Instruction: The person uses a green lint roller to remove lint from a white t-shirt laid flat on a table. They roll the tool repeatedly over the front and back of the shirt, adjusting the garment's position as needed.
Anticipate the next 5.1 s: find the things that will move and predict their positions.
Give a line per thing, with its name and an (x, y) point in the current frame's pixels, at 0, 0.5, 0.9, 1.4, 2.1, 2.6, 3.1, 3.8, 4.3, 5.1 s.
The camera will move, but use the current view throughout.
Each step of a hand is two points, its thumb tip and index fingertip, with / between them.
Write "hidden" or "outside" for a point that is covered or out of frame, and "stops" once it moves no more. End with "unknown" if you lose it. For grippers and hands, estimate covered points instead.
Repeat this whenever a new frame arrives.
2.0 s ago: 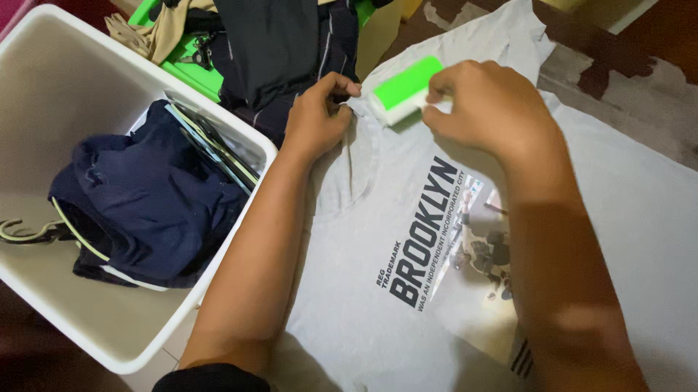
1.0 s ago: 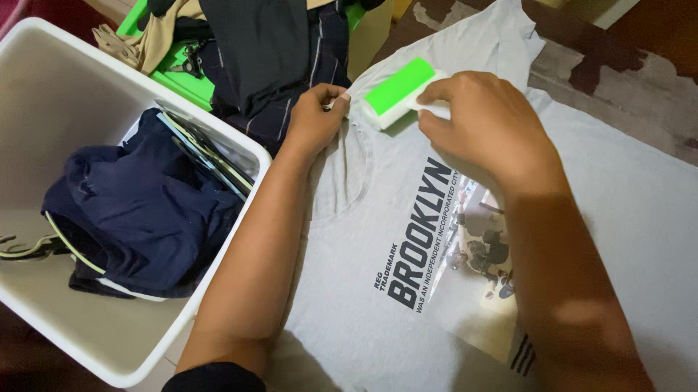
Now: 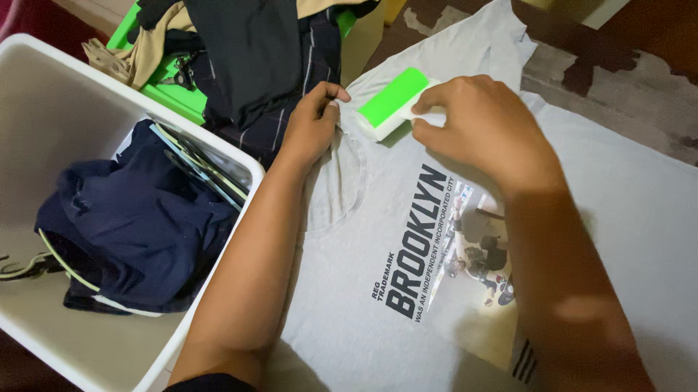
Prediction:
green lint roller with white handle: (396, 103) (423, 133) (415, 134) (427, 138) (409, 113) (441, 143) (571, 248) (565, 231) outside outside
white Brooklyn print t-shirt: (508, 285) (509, 285) (502, 291) (511, 285) (521, 266) stops
left hand: (335, 106)/(346, 100) (342, 105)/(347, 97) (342, 106)/(348, 98) (373, 112)/(388, 92) (368, 95)/(391, 90) (395, 123)/(405, 108) (455, 208)/(468, 180) (454, 213)/(480, 176) (481, 233)/(508, 193) (604, 286)/(633, 242)
right hand: (421, 126)/(422, 104) (452, 149)/(454, 127) (444, 150)/(447, 127) (460, 140)/(466, 123) (428, 131)/(440, 118) (464, 180)/(475, 151) (627, 304)/(621, 271) (606, 291)/(599, 261) outside outside

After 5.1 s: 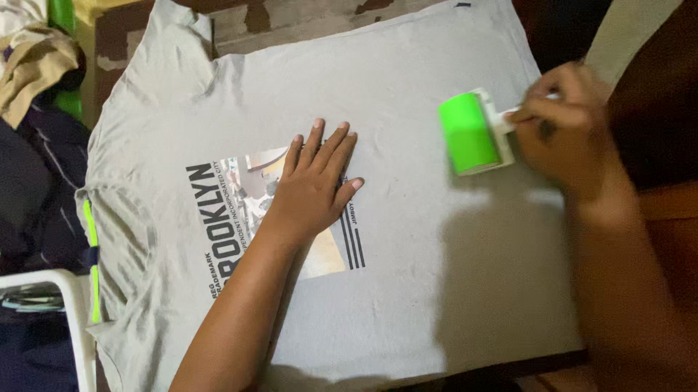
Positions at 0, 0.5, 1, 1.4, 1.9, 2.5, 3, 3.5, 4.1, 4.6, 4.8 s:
green lint roller with white handle: (473, 133) (484, 127) (458, 132) (486, 127) (489, 125) (444, 183) (495, 156) (524, 142) (548, 127) (565, 127) (557, 134)
right hand: (514, 110)/(518, 116) (529, 105)/(531, 118) (507, 121)/(502, 130) (540, 113)/(536, 121) (543, 108)/(546, 106) (460, 151)/(488, 152) (518, 126)/(535, 129) (553, 106)/(575, 112) (594, 88)/(657, 60) (668, 90)/outside (649, 88)/outside

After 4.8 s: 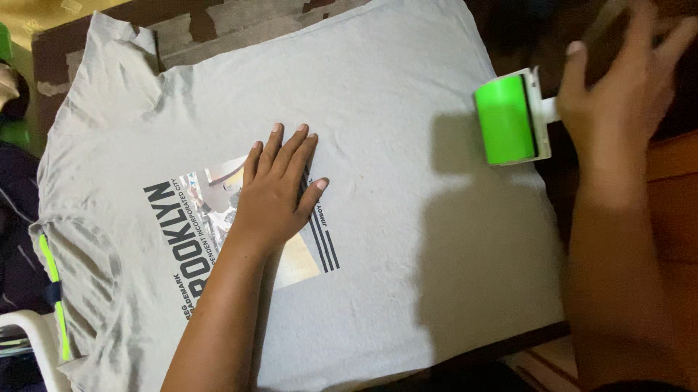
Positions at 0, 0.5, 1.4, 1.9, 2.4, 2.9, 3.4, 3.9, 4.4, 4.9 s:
green lint roller with white handle: (510, 119) (437, 147) (459, 153) (424, 51) (430, 77) (425, 64) (435, 101) (403, 19) (404, 9) (465, 102)
left hand: (323, 180)/(312, 136) (324, 180)/(312, 136) (323, 181)/(312, 137) (324, 181)/(313, 137) (325, 182)/(313, 138) (322, 187)/(310, 143) (285, 186)/(293, 162) (334, 137)/(318, 108) (335, 128)/(326, 91) (335, 126)/(325, 87)
right hand: (587, 67)/(631, 21) (473, 157)/(492, 112) (481, 166)/(494, 156) (435, 55)/(451, 42) (445, 71)/(464, 66) (437, 59)/(461, 50) (453, 74)/(465, 77) (408, 39)/(421, 26) (416, 32)/(435, 29) (491, 80)/(506, 78)

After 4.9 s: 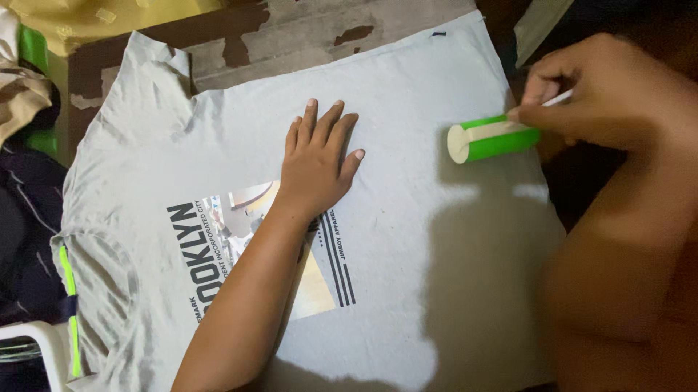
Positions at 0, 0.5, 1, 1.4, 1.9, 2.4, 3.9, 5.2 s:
green lint roller with white handle: (492, 137) (451, 45) (449, 53) (464, 106) (429, 94) (425, 86) (432, 114) (424, 92)
right hand: (520, 118)/(535, 117) (455, 62)/(481, 61) (456, 75)/(481, 68) (492, 95)/(501, 89) (445, 104)/(464, 96) (432, 97)/(454, 87) (442, 107)/(478, 109) (427, 92)/(455, 98)

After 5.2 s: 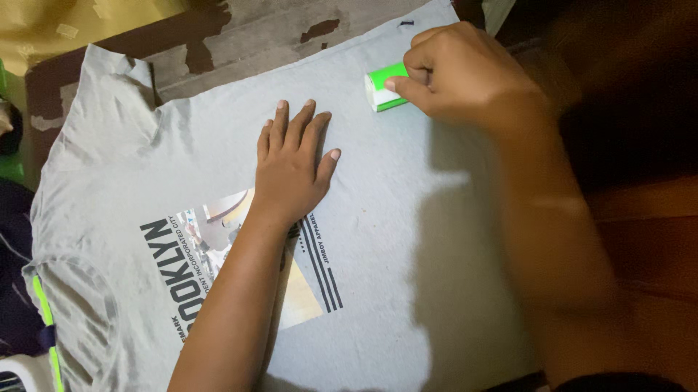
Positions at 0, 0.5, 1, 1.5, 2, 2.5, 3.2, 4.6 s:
green lint roller with white handle: (395, 86) (397, 93) (397, 96) (392, 89) (395, 92) (394, 93) (387, 77) (386, 53)
right hand: (398, 86)/(427, 89) (401, 88)/(427, 89) (405, 93)/(440, 92) (399, 96)/(429, 90) (402, 98)/(434, 91) (403, 100)/(433, 95) (391, 93)/(420, 82) (385, 84)/(414, 82)

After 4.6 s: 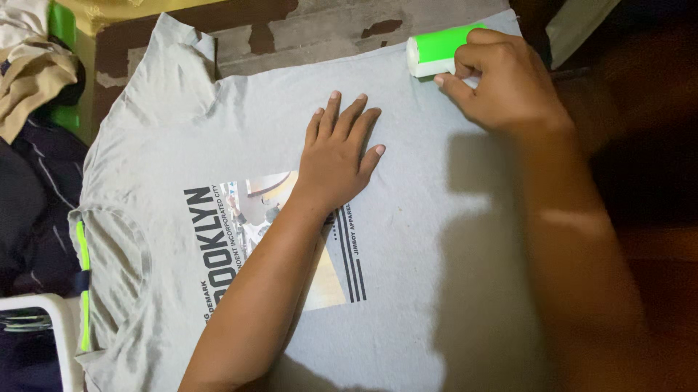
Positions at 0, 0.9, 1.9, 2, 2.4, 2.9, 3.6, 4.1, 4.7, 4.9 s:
green lint roller with white handle: (447, 51) (450, 67) (484, 169) (481, 169) (483, 175) (464, 119) (456, 133) (436, 106) (450, 136) (441, 202)
right hand: (441, 82)/(471, 83) (460, 102)/(478, 80) (507, 137)/(507, 126) (506, 139)/(501, 128) (505, 140)/(492, 120) (485, 97)/(488, 84) (486, 121)/(481, 117) (463, 104)/(454, 96) (488, 121)/(466, 116) (489, 186)/(472, 179)

